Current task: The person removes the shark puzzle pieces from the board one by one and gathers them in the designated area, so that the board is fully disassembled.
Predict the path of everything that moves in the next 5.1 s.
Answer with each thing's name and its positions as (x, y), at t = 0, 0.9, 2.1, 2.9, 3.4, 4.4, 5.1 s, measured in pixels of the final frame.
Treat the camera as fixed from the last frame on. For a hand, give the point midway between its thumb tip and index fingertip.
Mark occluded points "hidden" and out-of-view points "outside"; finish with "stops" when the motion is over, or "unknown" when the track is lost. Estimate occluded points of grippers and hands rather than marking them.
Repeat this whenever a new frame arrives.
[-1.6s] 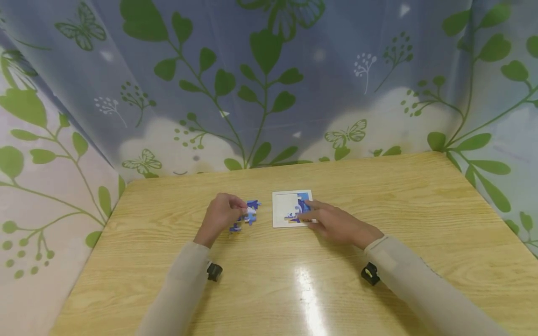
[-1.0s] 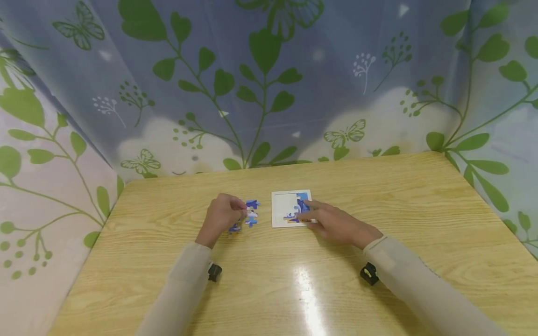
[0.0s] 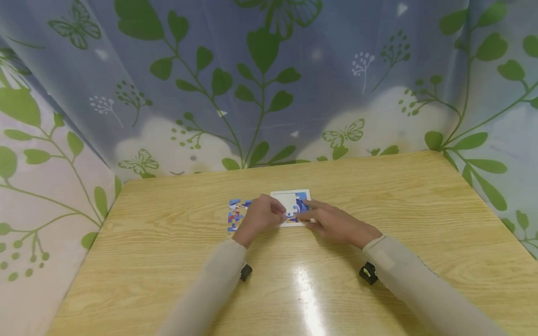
blue, white and orange puzzle piece: (291, 217) (292, 217) (292, 216) (281, 217) (257, 223) (251, 234) (251, 234)
left hand: (284, 214) (288, 214) (287, 211) (275, 210) (254, 216) (248, 226) (253, 219)

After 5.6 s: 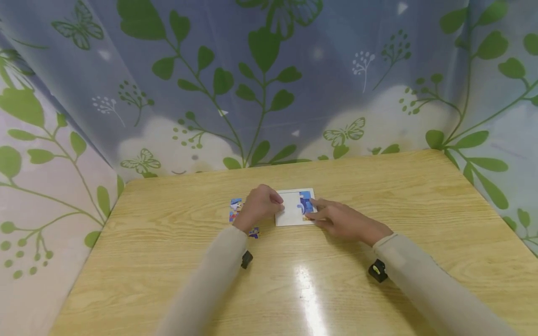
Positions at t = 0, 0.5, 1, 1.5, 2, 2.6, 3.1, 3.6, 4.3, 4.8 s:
sky blue corner puzzle piece: (305, 195) (305, 195) (305, 195) (305, 194) (303, 192) (279, 196) (267, 201) stops
left hand: (282, 204) (299, 199) (300, 200) (301, 199) (299, 196) (275, 199) (264, 203) (264, 203) (270, 201) (289, 206)

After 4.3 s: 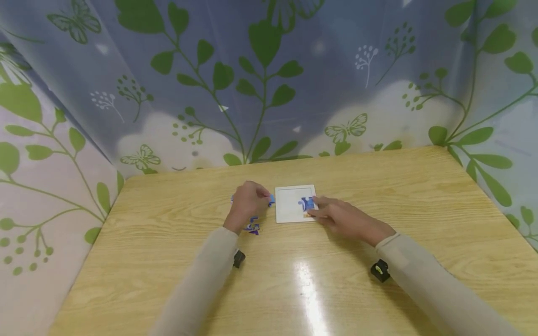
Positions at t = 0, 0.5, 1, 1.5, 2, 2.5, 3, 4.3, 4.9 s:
dark blue edge puzzle piece: (307, 202) (307, 202) (307, 202) (307, 202) (307, 202) (307, 202) (300, 197) (266, 212) (269, 214)
left hand: (271, 198) (290, 203) (300, 203) (300, 202) (299, 202) (298, 201) (292, 196) (261, 210) (262, 212)

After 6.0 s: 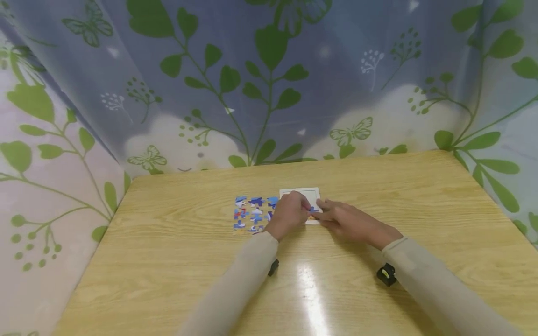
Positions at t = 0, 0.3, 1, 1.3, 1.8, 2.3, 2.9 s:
orange and blue corner puzzle piece: (312, 213) (312, 213) (313, 213) (313, 214) (313, 213) (303, 207) (274, 221)
left hand: (309, 210) (307, 210) (307, 208) (308, 207) (309, 205) (298, 199) (274, 212)

